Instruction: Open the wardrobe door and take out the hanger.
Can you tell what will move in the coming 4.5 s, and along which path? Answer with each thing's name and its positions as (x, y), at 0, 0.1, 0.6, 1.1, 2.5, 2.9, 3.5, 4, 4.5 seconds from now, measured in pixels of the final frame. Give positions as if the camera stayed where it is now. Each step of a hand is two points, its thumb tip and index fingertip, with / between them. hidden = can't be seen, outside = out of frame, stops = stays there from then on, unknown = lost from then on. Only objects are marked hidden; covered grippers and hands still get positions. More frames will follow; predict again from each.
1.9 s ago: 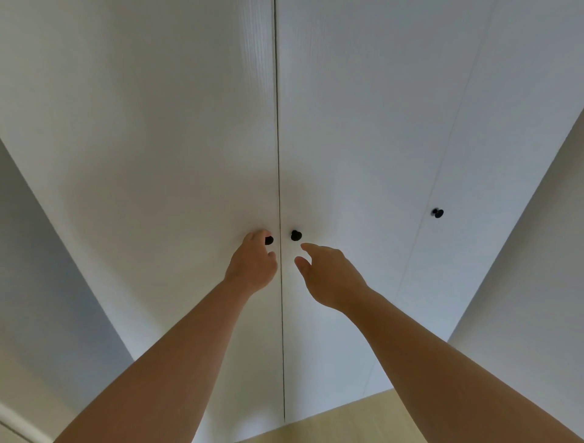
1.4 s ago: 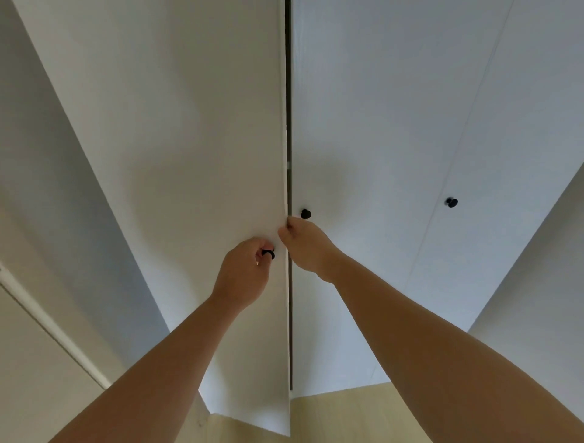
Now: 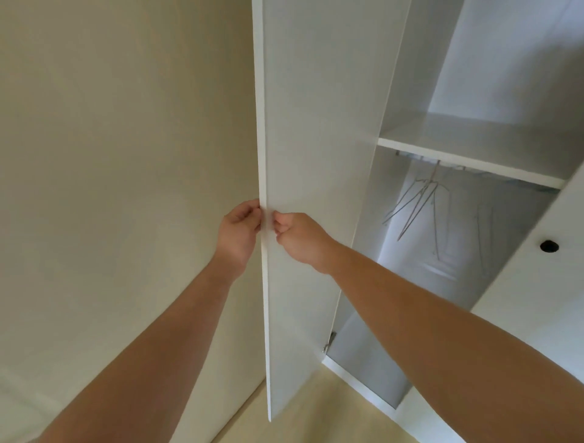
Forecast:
white wardrobe door with black knob: (315, 201) (314, 202) (301, 176) stops
white wardrobe door with black knob: (538, 297) (538, 297) (538, 297) (538, 297) outside outside outside outside outside
left hand: (257, 217)/(270, 209) (255, 219)/(266, 206) (338, 250)/(347, 243) (494, 242)/(507, 244) outside outside outside outside (446, 291)/(458, 304)
right hand: (282, 228)/(267, 226) (279, 225)/(268, 231) (374, 238)/(365, 229) (552, 280)/(550, 274) outside outside outside outside (508, 376)/(498, 374)

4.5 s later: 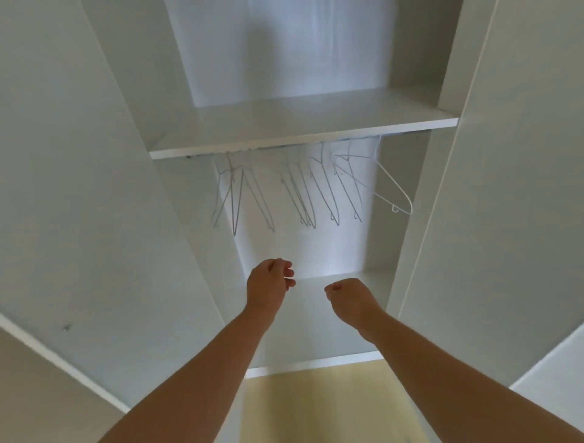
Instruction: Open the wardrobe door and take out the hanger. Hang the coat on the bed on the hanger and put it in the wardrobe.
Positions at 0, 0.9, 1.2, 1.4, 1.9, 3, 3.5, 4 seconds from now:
white wire hanger: (222, 194) (222, 198) (222, 208) (224, 207) (206, 202) (325, 263) outside outside
left hand: (279, 264)/(291, 268) (214, 215)/(206, 221) (219, 213)/(210, 219) (208, 216)/(205, 214) (204, 225)/(205, 224) (303, 355)/(289, 326) outside outside
right hand: (344, 297)/(337, 303) (246, 210)/(240, 212) (249, 199)/(242, 199) (248, 199)/(242, 200) (239, 209)/(233, 212) (308, 301)/(302, 304) outside unknown

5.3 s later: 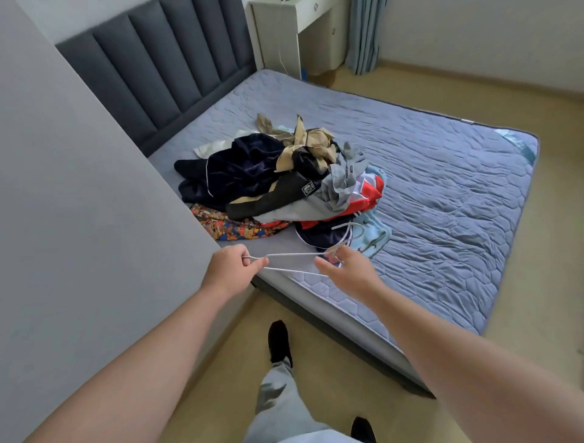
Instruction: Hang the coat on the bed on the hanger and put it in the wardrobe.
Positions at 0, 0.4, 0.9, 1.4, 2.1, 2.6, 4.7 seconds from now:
white wire hanger: (306, 262) (304, 211) (303, 176) (309, 172) (305, 153) (319, 104) (409, 63)
tan and black coat: (297, 164) (297, 164) (297, 164) (305, 160) (293, 151) (286, 136) (356, 157)
left hand: (265, 259)/(243, 269) (275, 197)/(265, 192) (275, 164)/(272, 163) (288, 166)/(287, 164) (284, 140)/(280, 145) (286, 62)/(290, 65) (319, 160)/(322, 155)
right hand: (316, 259)/(325, 261) (310, 202)/(313, 215) (305, 171)/(304, 184) (313, 167)/(307, 178) (309, 146)/(304, 161) (308, 108)/(312, 116) (392, 16)/(404, 20)

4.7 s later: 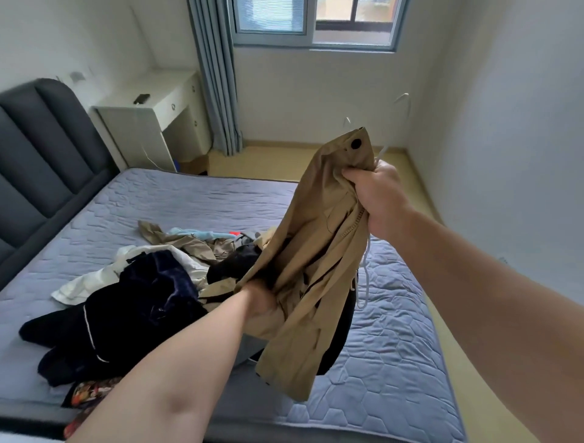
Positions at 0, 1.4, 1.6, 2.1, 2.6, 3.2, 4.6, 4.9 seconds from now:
white wire hanger: (367, 210) (333, 197) (313, 209) (338, 189) (389, 182) (414, 207) (341, 237) (337, 234)
tan and black coat: (306, 274) (274, 279) (273, 291) (314, 297) (344, 274) (313, 273) (299, 284) (293, 276)
left hand: (274, 297)/(270, 285) (276, 223)/(292, 218) (273, 224)/(288, 218) (277, 293)/(271, 287) (298, 242)/(301, 239) (325, 163)/(312, 174) (348, 153)/(354, 158) (325, 158)/(322, 164)
right hand: (338, 172)/(343, 170) (318, 254)/(332, 224) (315, 246)/(318, 231) (342, 214)/(336, 201) (388, 206)/(386, 193) (386, 210)/(404, 201) (329, 207)/(322, 220) (344, 189)/(338, 204)

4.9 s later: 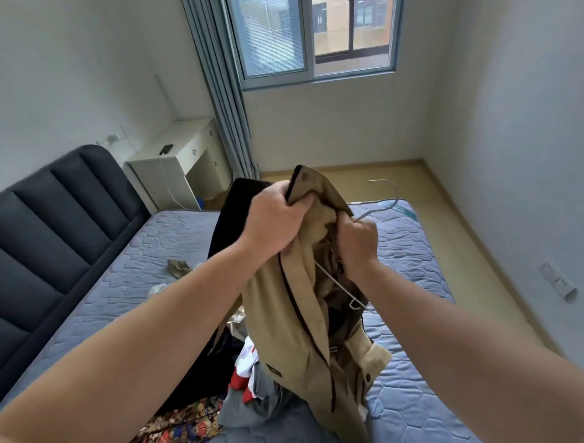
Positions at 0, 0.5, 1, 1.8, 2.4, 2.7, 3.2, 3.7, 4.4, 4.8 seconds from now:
white wire hanger: (336, 260) (331, 247) (329, 208) (272, 232) (278, 201) (281, 182) (292, 185) (297, 181) (336, 186) (380, 212)
tan and black coat: (297, 306) (306, 301) (300, 284) (284, 295) (287, 288) (285, 271) (291, 262) (312, 290) (326, 275) (352, 298)
left hand: (310, 193)/(310, 198) (301, 206)/(294, 202) (299, 171)/(290, 169) (230, 211)/(208, 224) (260, 203)/(248, 218) (251, 186)/(242, 206) (258, 183)/(247, 200) (293, 222)/(286, 178) (305, 199)/(287, 206) (346, 226)/(332, 234)
right hand: (338, 216)/(333, 231) (337, 210)/(341, 230) (332, 243)/(390, 235) (345, 216)/(344, 220) (296, 188)/(300, 198) (330, 188)/(332, 196) (327, 186)/(320, 190) (327, 201)/(317, 202) (360, 182)/(360, 188) (404, 237)/(393, 243)

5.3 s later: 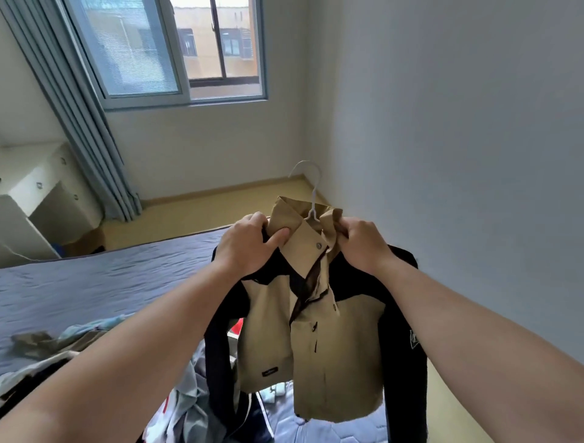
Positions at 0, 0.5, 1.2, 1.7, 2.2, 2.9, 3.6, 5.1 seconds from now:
white wire hanger: (312, 221) (365, 218) outside hidden hidden hidden hidden hidden
tan and black coat: (315, 315) (359, 296) (518, 410) outside hidden hidden hidden hidden
left hand: (286, 230)/(265, 232) (346, 231)/(337, 184) (564, 320)/(554, 282) unknown
right hand: (336, 231)/(331, 239) (387, 228)/(387, 238) outside unknown

